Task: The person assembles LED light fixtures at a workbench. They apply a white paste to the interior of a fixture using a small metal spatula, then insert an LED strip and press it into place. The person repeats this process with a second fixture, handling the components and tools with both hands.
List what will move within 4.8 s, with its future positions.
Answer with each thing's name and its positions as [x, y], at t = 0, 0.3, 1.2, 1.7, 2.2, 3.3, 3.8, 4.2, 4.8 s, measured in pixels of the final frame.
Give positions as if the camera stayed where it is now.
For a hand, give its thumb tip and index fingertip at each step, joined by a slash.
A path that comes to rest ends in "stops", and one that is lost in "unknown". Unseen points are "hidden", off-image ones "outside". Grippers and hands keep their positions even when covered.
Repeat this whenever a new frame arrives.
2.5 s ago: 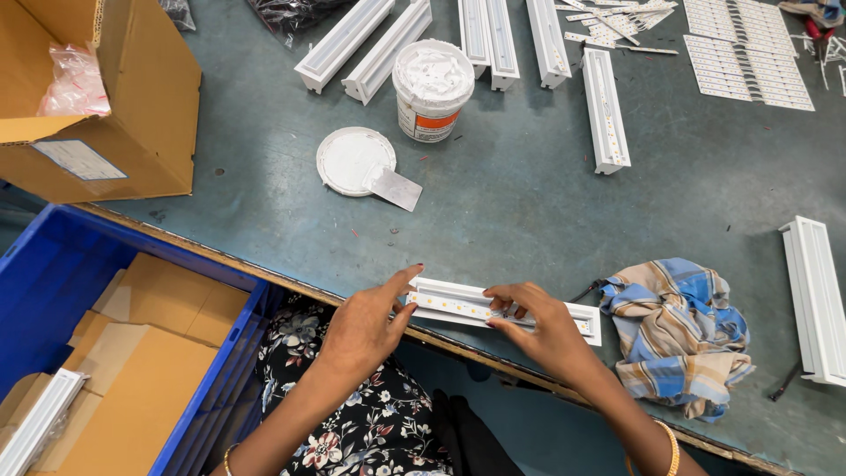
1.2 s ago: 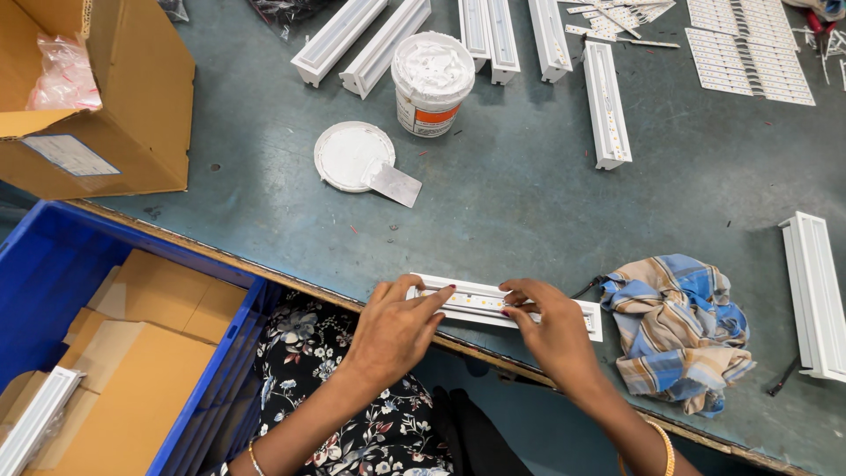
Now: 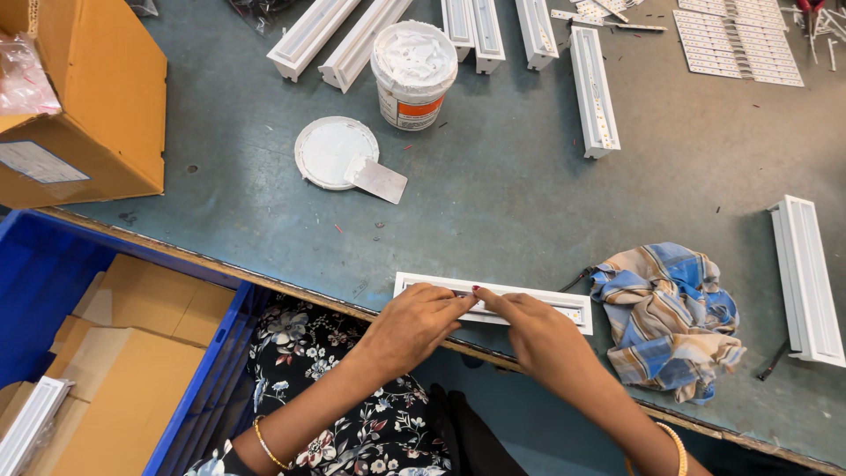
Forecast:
white LED light fixture: [493, 304] [490, 305] [490, 307] [493, 306] [494, 304] [475, 340] [473, 334] [466, 319] [468, 318]
left hand: [455, 325]/[473, 294] [453, 323]/[472, 287] [449, 324]/[464, 296] [461, 322]/[489, 295] [472, 333]/[496, 304] [451, 365]/[479, 346] [451, 361]/[477, 338] [446, 342]/[470, 321] [443, 343]/[462, 310]
right hand: [516, 324]/[484, 285] [573, 315]/[551, 271] [598, 350]/[573, 288] [572, 340]/[570, 289] [570, 338]/[569, 285] [561, 309]/[545, 293] [577, 298]/[571, 293] [579, 316]/[591, 282] [538, 326]/[530, 280]

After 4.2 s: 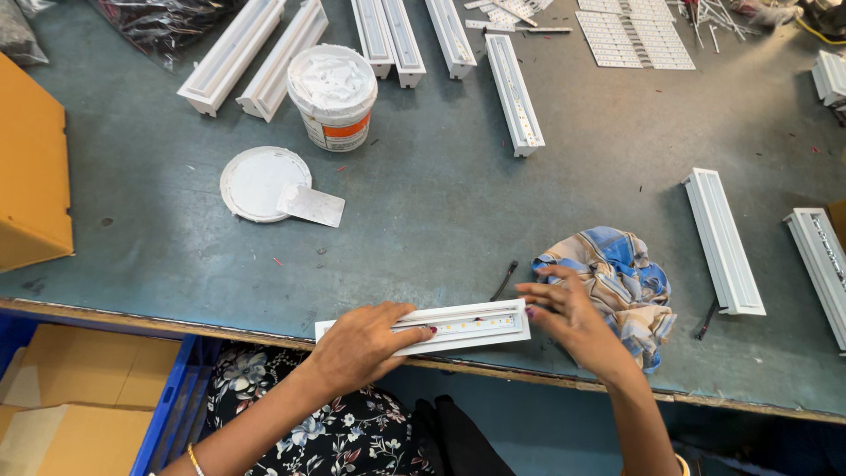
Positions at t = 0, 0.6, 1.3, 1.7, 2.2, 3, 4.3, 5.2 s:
left hand: [407, 357]/[428, 332] [403, 359]/[416, 322] [379, 356]/[410, 323] [377, 356]/[396, 324] [346, 372]/[337, 328] [359, 366]/[361, 321] [359, 365]/[367, 320] [399, 357]/[419, 324]
right hand: [531, 309]/[538, 274] [496, 324]/[481, 281] [446, 330]/[437, 290] [426, 329]/[415, 297] [425, 332]/[416, 298] [404, 335]/[393, 302] [426, 332]/[408, 303] [455, 325]/[445, 301]

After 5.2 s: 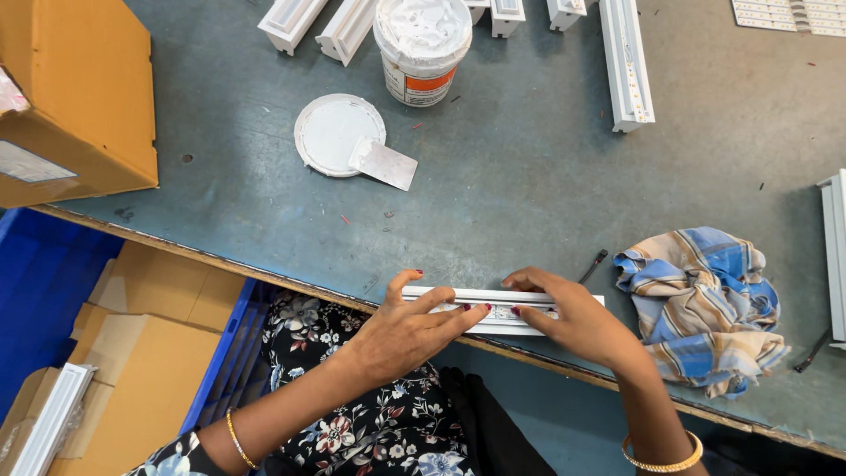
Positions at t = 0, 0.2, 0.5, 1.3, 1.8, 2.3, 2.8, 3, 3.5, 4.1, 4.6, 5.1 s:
white LED light fixture: [502, 312] [503, 314] [501, 311] [494, 315] [497, 312] [497, 311] [495, 312] [493, 313] [489, 315] stops
left hand: [456, 336]/[482, 306] [455, 336]/[479, 308] [460, 337]/[487, 309] [468, 340]/[491, 311] [469, 341]/[484, 307] [466, 341]/[481, 311] [463, 339]/[476, 316] [462, 340]/[477, 315] [463, 332]/[473, 297] [469, 319]/[482, 241] [470, 313]/[477, 250] [458, 309]/[471, 261]
right hand: [518, 312]/[509, 284] [514, 313]/[504, 288] [512, 312]/[501, 287] [503, 320]/[494, 288] [506, 320]/[496, 285] [507, 315]/[497, 287] [503, 311]/[497, 289] [587, 282]/[576, 264] [598, 313]/[588, 291] [591, 289]/[565, 284] [590, 285]/[563, 288] [586, 286]/[562, 291]

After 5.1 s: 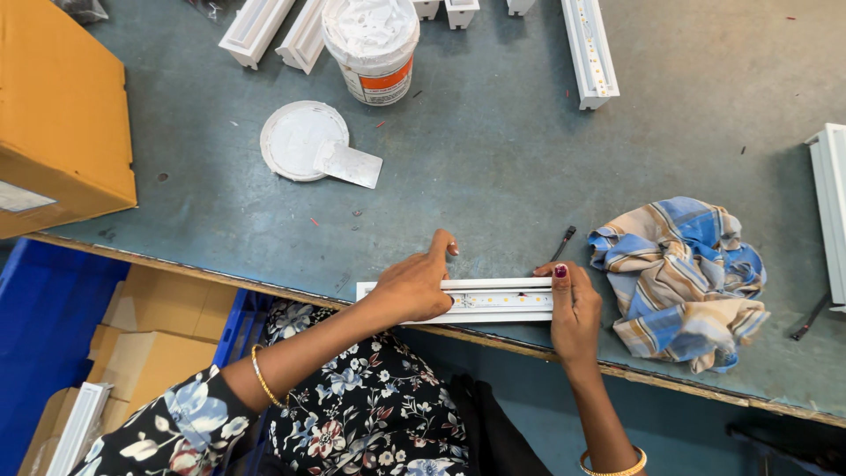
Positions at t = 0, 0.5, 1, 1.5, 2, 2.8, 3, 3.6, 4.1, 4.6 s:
white LED light fixture: [463, 301] [463, 299] [463, 299] [468, 303] [468, 306] [464, 304] [459, 305] [447, 276] outside [797, 192]
left hand: [438, 301]/[448, 253] [449, 301]/[456, 249] [451, 297]/[455, 254] [420, 333]/[426, 297] [431, 356]/[441, 314] [423, 343]/[446, 318] [391, 305]/[369, 256] [330, 238]/[304, 212] [331, 234]/[310, 209] [338, 232]/[323, 204]
right hand: [559, 266]/[540, 275] [562, 267]/[540, 275] [567, 267]/[541, 278] [565, 269]/[541, 279] [565, 270]/[542, 282] [598, 281]/[554, 265] [536, 329]/[542, 260] [514, 320]/[533, 274] [823, 263]/outside [778, 234]/outside

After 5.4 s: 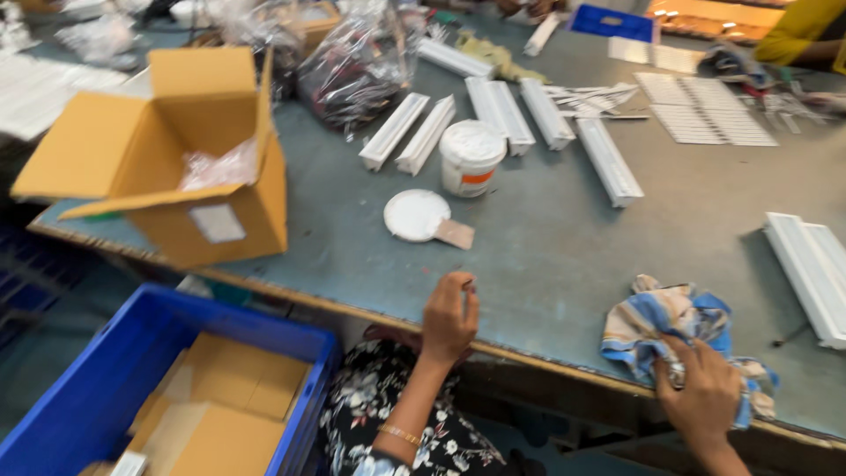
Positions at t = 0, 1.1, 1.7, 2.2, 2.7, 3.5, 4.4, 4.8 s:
blue and beige checked cloth: [681, 344] [681, 344] [672, 312] [665, 289] [670, 324] [668, 327] [668, 308] [641, 314]
left hand: [470, 288]/[468, 278] [489, 305]/[483, 287] [499, 294]/[493, 273] [673, 315]/[669, 291] [661, 340]/[647, 329] [657, 367]/[651, 347] [646, 323]/[635, 304] [658, 339]/[652, 291]

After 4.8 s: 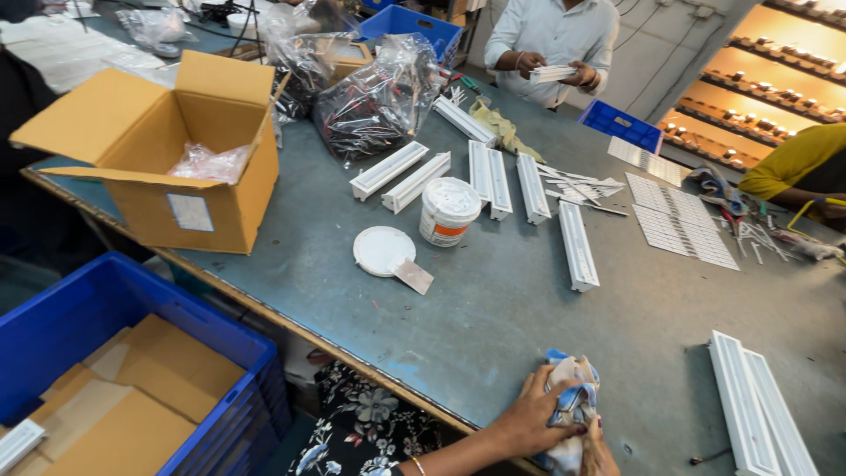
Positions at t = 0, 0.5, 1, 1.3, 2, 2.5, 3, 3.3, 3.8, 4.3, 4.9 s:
white LED light fixture: [578, 246] [578, 246] [578, 246] [578, 246] [578, 246] [573, 254] [548, 358] stops
blue and beige checked cloth: [571, 403] [553, 405] [557, 399] [588, 413] [677, 384] stops
left hand: [578, 433]/[582, 382] [552, 375]/[552, 379] [537, 364]/[568, 378] [558, 420]/[566, 421] [473, 359]/[461, 379] [464, 359]/[462, 370] [320, 371]/[301, 370] [312, 365]/[289, 373] [333, 360]/[307, 351] [360, 429]/[352, 395] [376, 442]/[363, 395]
right hand: [581, 405]/[579, 385] [543, 420]/[555, 406] [534, 395]/[556, 375] [578, 401]/[599, 375] [570, 269]/[609, 243] [570, 289]/[583, 267] [558, 425]/[572, 394] [558, 427]/[571, 395] [564, 431]/[576, 398] stops

